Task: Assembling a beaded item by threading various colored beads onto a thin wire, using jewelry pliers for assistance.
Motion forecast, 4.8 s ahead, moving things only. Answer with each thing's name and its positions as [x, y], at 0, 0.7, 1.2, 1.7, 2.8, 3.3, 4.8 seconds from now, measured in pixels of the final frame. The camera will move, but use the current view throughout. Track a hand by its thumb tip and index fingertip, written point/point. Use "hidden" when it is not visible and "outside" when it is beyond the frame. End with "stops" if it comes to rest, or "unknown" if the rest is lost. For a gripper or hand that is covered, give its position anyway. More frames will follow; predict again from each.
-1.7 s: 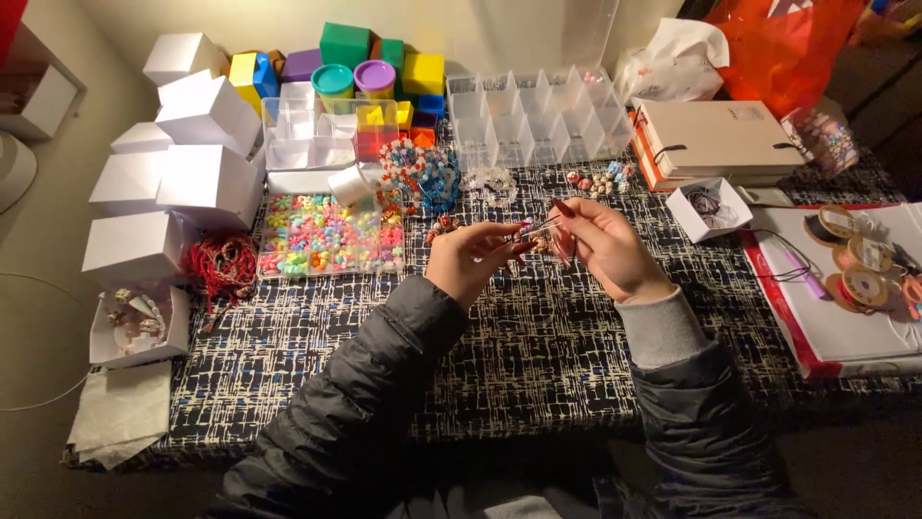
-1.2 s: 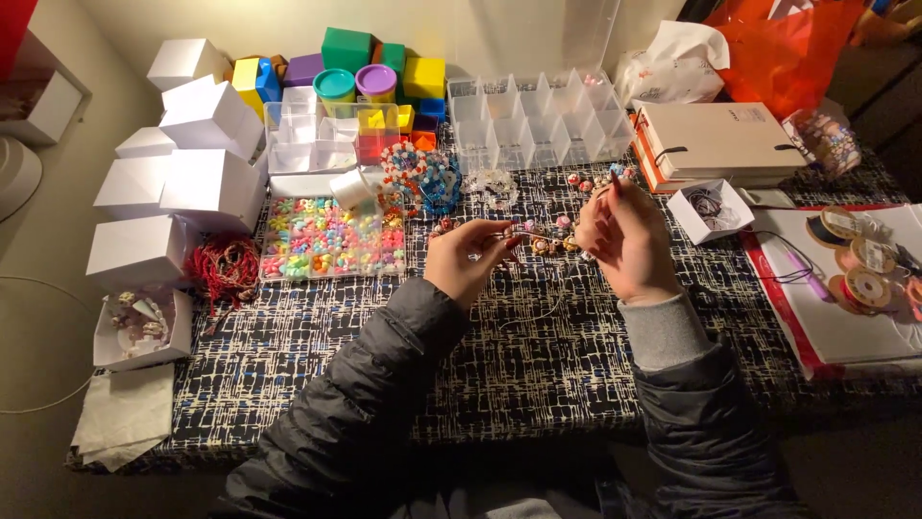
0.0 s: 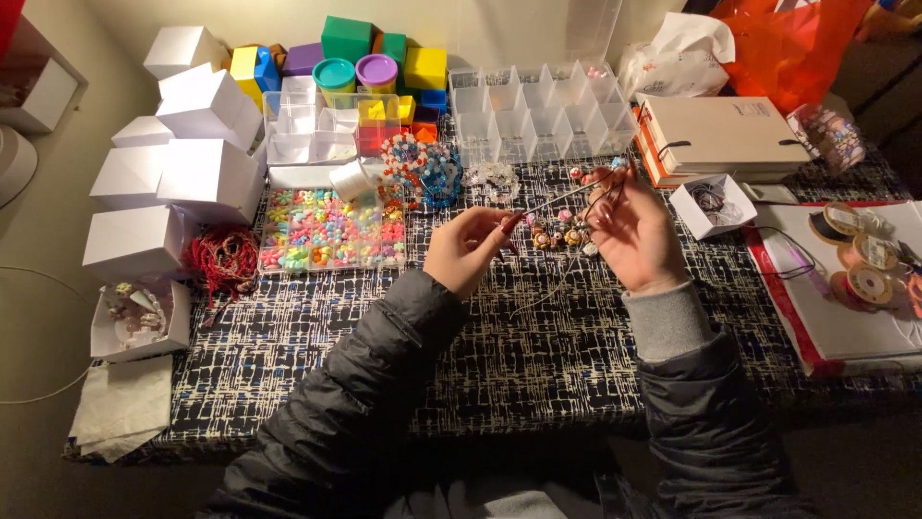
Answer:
cord strung with patterned beads: [493, 234] [480, 265] [477, 268] [467, 257] [518, 258] [521, 249] [520, 234]
left hand: [511, 230]/[509, 216] [500, 232]/[509, 242] [501, 236]/[516, 254] [480, 227]/[489, 241] [524, 260]/[529, 251] [527, 263]/[524, 260] [489, 213]/[523, 230]
right hand: [625, 173]/[603, 170] [715, 165]/[706, 169] [774, 189]/[762, 180] [715, 159]/[735, 170] [546, 217]/[538, 237] [579, 199]/[568, 206] [620, 185]/[611, 199]

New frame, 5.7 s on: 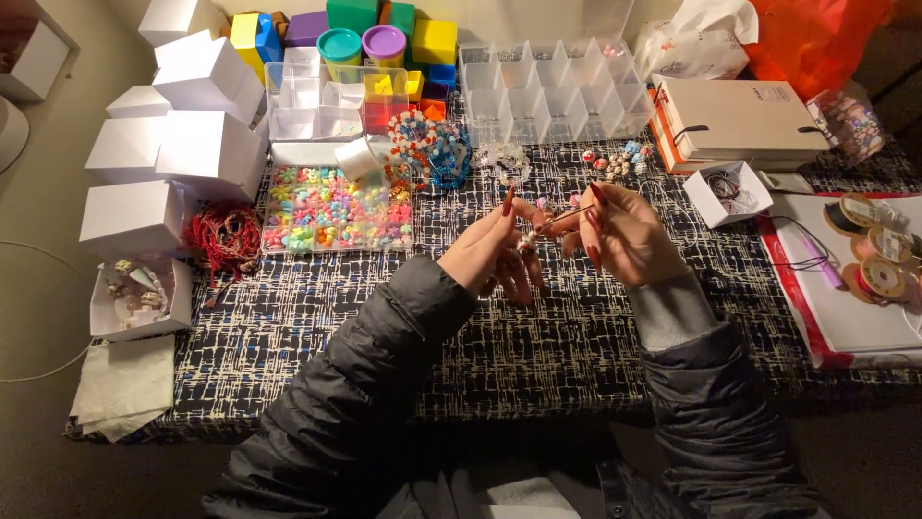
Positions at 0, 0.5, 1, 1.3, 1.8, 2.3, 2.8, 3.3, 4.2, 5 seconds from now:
cord strung with patterned beads: [524, 245] [526, 246] [523, 245] [518, 242] [472, 223] [465, 224] [481, 229] [479, 229] [484, 230] [475, 222]
left hand: [509, 210]/[548, 227] [488, 190]/[550, 231] [528, 216]/[549, 236] [532, 231]/[535, 248] [495, 218]/[488, 216] [559, 266]/[559, 203] [493, 210]/[497, 217] [479, 233]/[471, 167] [517, 207]/[515, 206] [520, 264]/[524, 269]
right hand: [600, 197]/[592, 215] [597, 185]/[588, 194] [579, 193]/[570, 205] [573, 197]/[567, 215] [665, 155]/[664, 177] [571, 215]/[571, 232] [609, 193]/[603, 204] [639, 171]/[637, 187] [586, 195]/[585, 216] [678, 150]/[670, 171]

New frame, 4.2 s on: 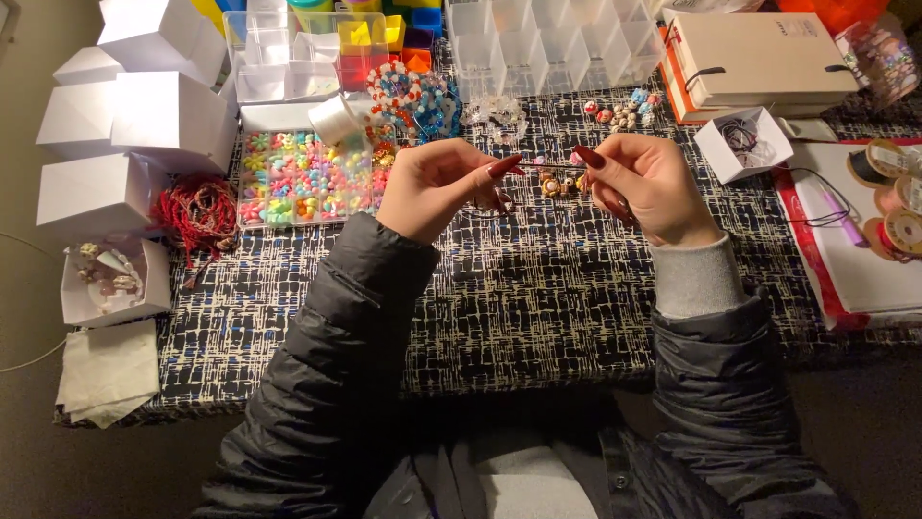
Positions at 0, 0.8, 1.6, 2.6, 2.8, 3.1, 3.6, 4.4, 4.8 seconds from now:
cord strung with patterned beads: [475, 199] [463, 191] [460, 194] [457, 192] [459, 192] [455, 192] stops
left hand: [511, 172]/[509, 171] [513, 238]/[518, 244] [543, 236]/[520, 211] [524, 243]/[498, 200] [531, 237]/[505, 192] [575, 230]/[539, 158] [569, 232]/[560, 226] [546, 217]/[544, 218] [528, 198]/[528, 200]
right hand: [589, 155]/[587, 179] [696, 98]/[685, 124] [708, 96]/[698, 121] [708, 89]/[698, 133] [681, 98]/[677, 142] [592, 164]/[600, 185] [564, 203]/[576, 217] [615, 210]/[613, 192] [617, 210]/[615, 191]

